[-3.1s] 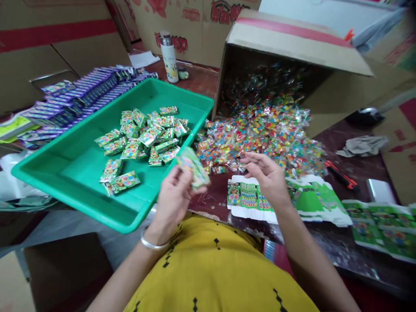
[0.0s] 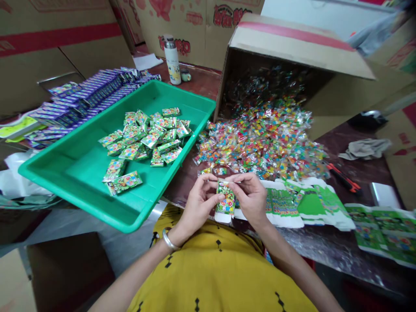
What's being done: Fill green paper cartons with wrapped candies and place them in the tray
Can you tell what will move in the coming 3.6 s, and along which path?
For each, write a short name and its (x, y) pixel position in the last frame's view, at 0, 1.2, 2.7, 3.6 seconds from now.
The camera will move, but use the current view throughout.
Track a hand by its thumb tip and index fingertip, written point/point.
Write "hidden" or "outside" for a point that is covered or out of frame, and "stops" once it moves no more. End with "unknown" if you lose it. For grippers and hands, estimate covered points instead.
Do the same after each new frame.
green printed candy carton: (225, 198) (193, 176) (225, 193) (222, 192)
left hand: (227, 196)/(218, 182) (194, 186)/(185, 171) (228, 196)/(225, 181) (222, 194)/(220, 176)
right hand: (231, 184)/(235, 182) (202, 178)/(201, 180) (229, 183)/(230, 185) (225, 187)/(226, 185)

